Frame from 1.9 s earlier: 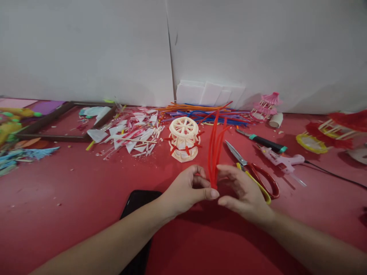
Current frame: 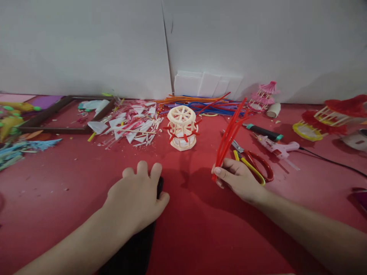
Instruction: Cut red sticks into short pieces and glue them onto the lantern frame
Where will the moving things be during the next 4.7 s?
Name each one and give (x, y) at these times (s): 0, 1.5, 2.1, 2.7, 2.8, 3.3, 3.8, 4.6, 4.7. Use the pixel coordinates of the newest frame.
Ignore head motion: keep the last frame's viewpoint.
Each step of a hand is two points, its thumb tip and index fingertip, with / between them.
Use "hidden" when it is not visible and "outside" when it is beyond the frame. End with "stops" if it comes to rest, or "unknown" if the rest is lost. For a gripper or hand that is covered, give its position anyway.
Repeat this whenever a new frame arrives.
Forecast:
bundle of long red sticks: (229, 139) (227, 150) (223, 152) (222, 150) (227, 148) (235, 135) (225, 143) (229, 143) (229, 142)
left hand: (161, 186)/(153, 175) (214, 186)/(213, 169) (220, 191)/(210, 171) (218, 187)/(208, 173) (217, 184)/(207, 172) (214, 176)/(205, 168) (217, 177)/(207, 171) stops
right hand: (213, 169)/(215, 177) (223, 166)/(220, 175) (220, 170)/(217, 180) (215, 171)/(214, 180) (214, 170)/(216, 180) (213, 166)/(215, 176) (212, 169)/(211, 172) (215, 167)/(214, 171) (215, 167)/(214, 171)

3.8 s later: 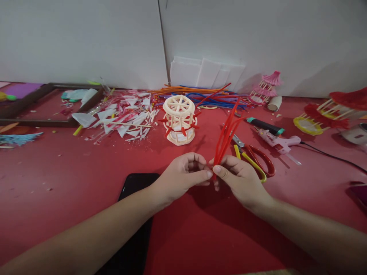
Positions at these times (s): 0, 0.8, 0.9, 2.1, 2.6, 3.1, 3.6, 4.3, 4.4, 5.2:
bundle of long red sticks: (227, 137) (231, 137) (231, 136) (240, 134) (223, 134) (214, 134) (204, 136) (205, 140) (210, 140) (204, 125)
left hand: (218, 174)/(206, 168) (217, 175)/(206, 167) (218, 175)/(206, 168) (219, 176)/(208, 174) (217, 176)/(202, 169) (216, 176)/(202, 171) (218, 177)/(203, 170) (219, 181)/(203, 169) (220, 184)/(203, 170) (218, 177)/(196, 166)
right hand: (212, 166)/(211, 168) (216, 163)/(213, 167) (215, 164)/(214, 167) (216, 168)/(215, 172) (213, 175)/(212, 165) (212, 180)/(209, 168) (210, 182)/(204, 170) (213, 185)/(213, 164) (220, 163)/(215, 166) (247, 159)/(247, 154)

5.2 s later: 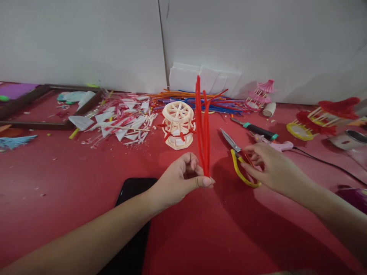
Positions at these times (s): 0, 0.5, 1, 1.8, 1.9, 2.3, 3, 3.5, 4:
bundle of long red sticks: (203, 131) (222, 145) (227, 137) (217, 138) (213, 140) (215, 141) (223, 145) (226, 151) (226, 150)
scissors with yellow and red handles: (243, 157) (243, 157) (243, 157) (243, 157) (244, 159) (259, 178) (275, 210) (275, 211) (273, 209)
left hand: (216, 182)/(195, 171) (219, 199)/(205, 182) (218, 187)/(202, 174) (216, 184)/(218, 174) (215, 184)/(218, 171) (215, 185)/(217, 172) (219, 195)/(221, 177) (221, 201)/(224, 182) (221, 201)/(223, 181)
right hand: (243, 164)/(243, 159) (213, 191)/(210, 189) (207, 181)/(209, 181) (253, 168)/(259, 169) (256, 173)/(259, 173) (267, 183)/(267, 179) (264, 221)/(283, 213) (265, 222)/(283, 212) (266, 224)/(281, 213)

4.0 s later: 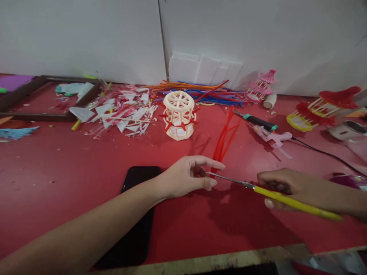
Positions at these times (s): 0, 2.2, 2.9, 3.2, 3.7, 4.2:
bundle of long red sticks: (225, 139) (218, 117) (213, 115) (211, 115) (213, 136) (212, 129)
scissors with yellow and red handles: (268, 191) (246, 160) (244, 154) stops
left hand: (220, 185)/(222, 169) (216, 175)/(217, 155) (215, 173)/(214, 150) (215, 171)/(213, 149) (213, 175)/(213, 158) (215, 163)/(214, 151)
right hand: (262, 206)/(277, 197) (250, 163)/(253, 170) (212, 169)/(209, 167) (214, 169)/(215, 169) (220, 154)/(222, 153) (221, 154)/(223, 152)

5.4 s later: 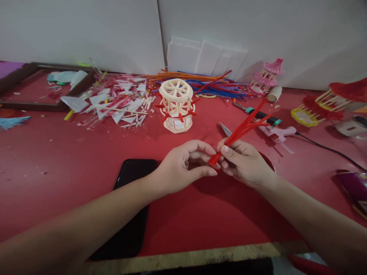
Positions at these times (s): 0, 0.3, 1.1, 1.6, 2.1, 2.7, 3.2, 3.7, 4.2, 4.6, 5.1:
bundle of long red sticks: (239, 133) (246, 129) (242, 126) (203, 104) (210, 117) (220, 119) (212, 124) (204, 117) (204, 112) (211, 120) (181, 104)
left hand: (219, 175)/(212, 158) (217, 168)/(207, 155) (217, 169)/(206, 156) (212, 153)/(198, 142) (216, 158)/(201, 148) (218, 164)/(208, 152) (218, 161)/(211, 146) (217, 163)/(208, 151) (217, 170)/(210, 154) (219, 170)/(208, 158) (215, 158)/(201, 152)
right hand: (221, 148)/(220, 152) (218, 149)/(216, 154) (211, 156)/(211, 161) (214, 159)/(212, 156) (215, 157)/(216, 157) (213, 157)/(215, 160) (215, 159)/(211, 157) (210, 167)/(208, 153) (211, 172)/(206, 161) (211, 171)/(205, 163) (216, 159)/(212, 159)

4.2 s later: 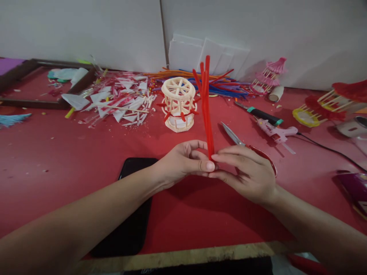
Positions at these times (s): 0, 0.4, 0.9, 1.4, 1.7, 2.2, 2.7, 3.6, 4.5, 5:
bundle of long red sticks: (206, 111) (213, 119) (183, 103) (205, 98) (194, 108) (197, 112) (217, 101) (196, 113) (133, 81) (145, 90)
single short red stick piece: hidden hidden hidden hidden hidden hidden hidden hidden (217, 161) (218, 130)
left hand: (219, 169)/(212, 153) (222, 169)/(210, 157) (218, 158)/(203, 151) (222, 164)/(204, 153) (219, 160)/(205, 152) (215, 156)/(203, 151) (215, 160)/(221, 151) (217, 157)/(216, 149) (150, 90)/(145, 84) (158, 101)/(155, 96)
right hand: (212, 172)/(208, 160) (213, 170)/(207, 162) (218, 159)/(213, 159) (212, 167)/(211, 172) (209, 159)/(217, 168) (211, 160)/(215, 165) (210, 164)/(217, 169) (212, 163)/(212, 164) (225, 158)/(215, 163) (219, 129)/(216, 128)

